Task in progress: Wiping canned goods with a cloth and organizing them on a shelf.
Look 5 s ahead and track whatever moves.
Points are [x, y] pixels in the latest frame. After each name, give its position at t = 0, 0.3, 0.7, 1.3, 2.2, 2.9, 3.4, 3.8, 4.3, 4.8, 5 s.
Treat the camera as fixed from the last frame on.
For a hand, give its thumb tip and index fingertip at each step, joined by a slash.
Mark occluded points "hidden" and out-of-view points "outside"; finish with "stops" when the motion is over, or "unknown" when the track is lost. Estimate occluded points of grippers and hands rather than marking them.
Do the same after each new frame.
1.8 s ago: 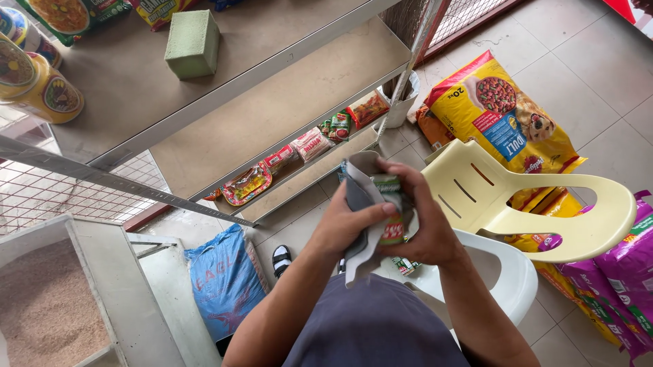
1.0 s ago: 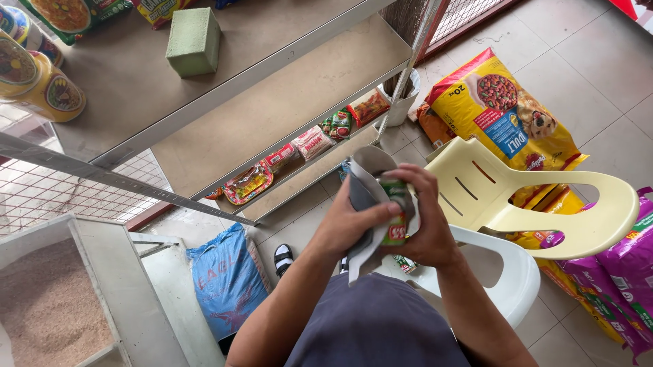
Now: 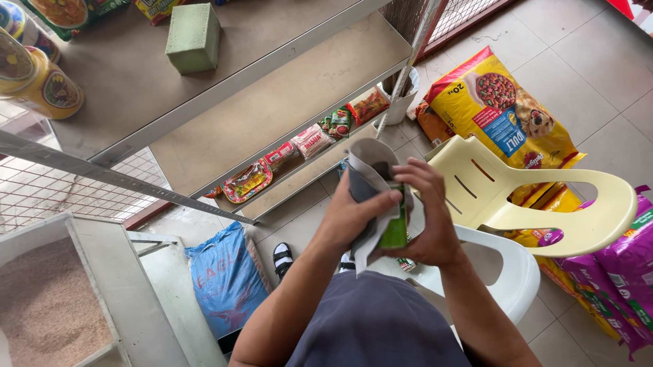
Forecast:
grey and white cloth: [367, 199] [365, 195] [363, 198] [359, 196] [374, 210] [359, 200] [358, 202] [358, 198] [353, 193] [350, 226] [348, 225]
light green 555 sardine can: [393, 216] [391, 218] [392, 209] [387, 214] [406, 206] [386, 225] [384, 217] [382, 226] [378, 226] [380, 200] [379, 195]
left hand: [394, 193]/[382, 164] [395, 198]/[382, 165] [393, 201]/[383, 167] [388, 197]/[382, 168] [410, 217]/[399, 169] [388, 204]/[377, 167] [383, 198]/[377, 173] [387, 201]/[379, 172] [374, 190]/[375, 178] [375, 213]/[372, 180] [376, 217]/[375, 180]
right hand: [373, 244]/[398, 177] [371, 252]/[400, 176] [373, 239]/[404, 169] [367, 244]/[396, 176] [380, 242]/[415, 162] [369, 247]/[394, 184] [369, 247]/[387, 176] [365, 251]/[384, 184] [369, 257]/[383, 183] [368, 234]/[390, 166] [367, 237]/[398, 163]

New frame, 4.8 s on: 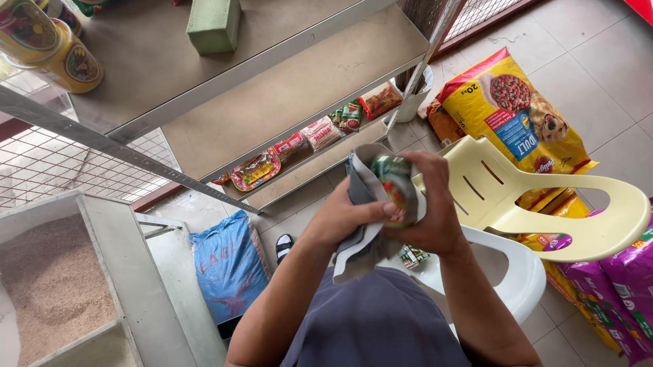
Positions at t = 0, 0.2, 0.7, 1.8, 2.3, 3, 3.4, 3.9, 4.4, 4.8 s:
grey and white cloth: [363, 216] [361, 215] [363, 208] [293, 151] [282, 147] [312, 187] [339, 194] [377, 207] [397, 203] [374, 180]
light green 555 sardine can: [395, 191] [394, 186] [394, 205] [316, 174] [296, 174] [350, 163] [374, 175] [405, 184] [429, 182] [402, 202]
left hand: [389, 203]/[386, 171] [390, 207]/[390, 171] [393, 205]/[388, 170] [309, 143]/[321, 135] [298, 144]/[308, 128] [334, 192]/[353, 156] [362, 198]/[379, 157] [404, 195]/[403, 165] [431, 201]/[418, 157] [395, 176]/[392, 164]
right hand: [380, 224]/[407, 157] [379, 227]/[415, 154] [375, 238]/[396, 165] [303, 206]/[319, 129] [275, 198]/[303, 129] [329, 193]/[374, 140] [356, 213]/[398, 154] [389, 217]/[429, 158] [402, 206]/[444, 154] [381, 232]/[409, 162]

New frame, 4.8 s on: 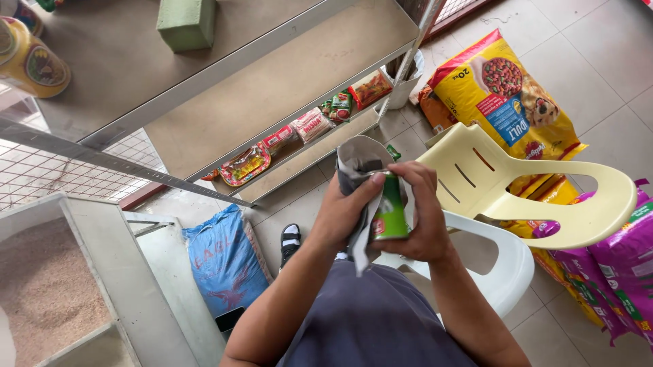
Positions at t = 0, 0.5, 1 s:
grey and white cloth: [359, 186] [346, 191] [302, 193]
light green 555 sardine can: [389, 209] [389, 182] [345, 193]
left hand: [380, 182]/[377, 167] [381, 212]/[335, 158] [331, 195]/[316, 161]
right hand: [367, 242]/[394, 168] [426, 167]/[390, 161] [353, 214]/[345, 168]

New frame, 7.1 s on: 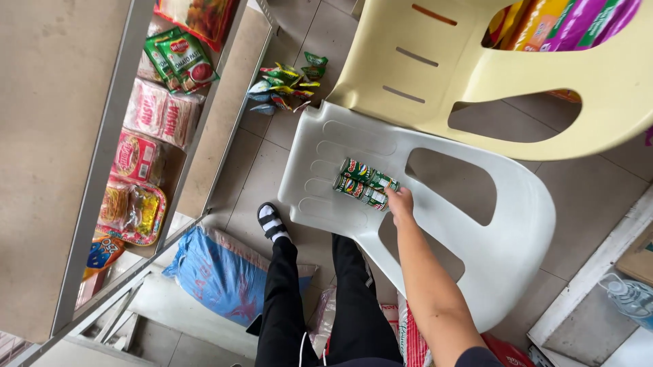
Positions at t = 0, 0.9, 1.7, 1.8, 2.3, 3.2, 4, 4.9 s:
dark green Lucky 7 sardine can: [384, 182] [385, 174] [292, 362] outside outside outside outside outside
right hand: [386, 187]/[402, 185] [392, 176]/[407, 173] outside outside outside outside outside outside

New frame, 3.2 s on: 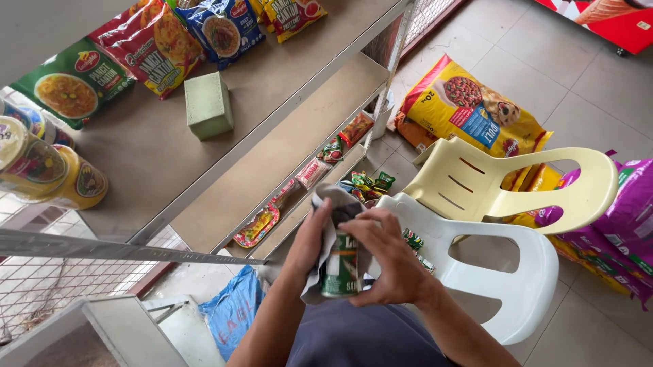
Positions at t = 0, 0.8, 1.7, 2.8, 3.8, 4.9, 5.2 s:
grey and white cloth: [326, 226] [321, 250] [337, 197] [376, 178] [372, 184] stops
dark green Lucky 7 sardine can: [342, 263] [346, 210] [351, 238] [399, 180] [394, 182] [403, 197] [394, 196]
left hand: [328, 205]/[346, 203] [308, 204]/[330, 198] [336, 182]/[355, 182] [373, 175]/[380, 161] [383, 185]/[384, 166] [389, 191]/[376, 164] [384, 193]/[384, 173]
right hand: [351, 287]/[348, 219] [330, 242]/[362, 183] [360, 260]/[359, 193] [386, 220]/[402, 151] [385, 211]/[401, 144] [387, 215]/[395, 147] [384, 229]/[393, 159]

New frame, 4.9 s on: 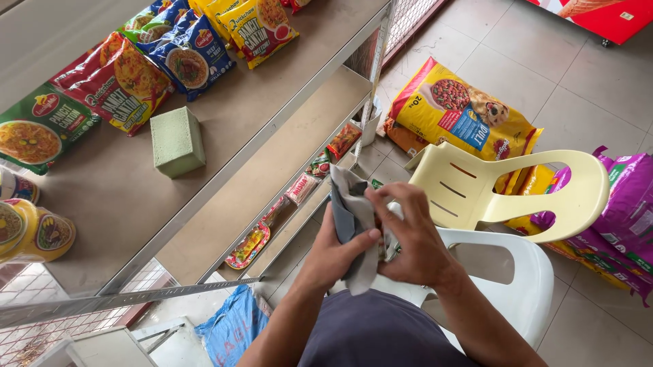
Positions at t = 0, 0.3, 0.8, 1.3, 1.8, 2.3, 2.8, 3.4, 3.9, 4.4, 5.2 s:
grey and white cloth: [353, 222] [350, 226] [341, 213] [341, 208] [351, 206] [368, 219] [394, 220] [408, 234] [367, 229] [338, 237] [334, 252]
dark green Lucky 7 sardine can: [385, 236] [375, 236] [362, 254] [363, 258] [379, 259] [402, 255] [436, 263] [441, 236] [401, 256] [360, 276] [355, 264]
left hand: [370, 231]/[357, 198] [364, 234]/[366, 208] [347, 231]/[360, 213] [349, 233]/[366, 215] [365, 231]/[375, 210] [387, 239]/[395, 220] [420, 238]/[413, 214] [435, 237]/[426, 213] [388, 243]/[396, 226] [358, 256]/[367, 236] [357, 273]/[359, 235]
right hand: [368, 257]/[373, 188] [365, 273]/[371, 200] [365, 289]/[366, 213] [368, 289]/[366, 216] [379, 292]/[369, 219] [405, 289]/[399, 218] [429, 289]/[418, 225] [435, 281]/[436, 208] [397, 300]/[399, 222] [351, 312]/[358, 236] [350, 293]/[364, 231]

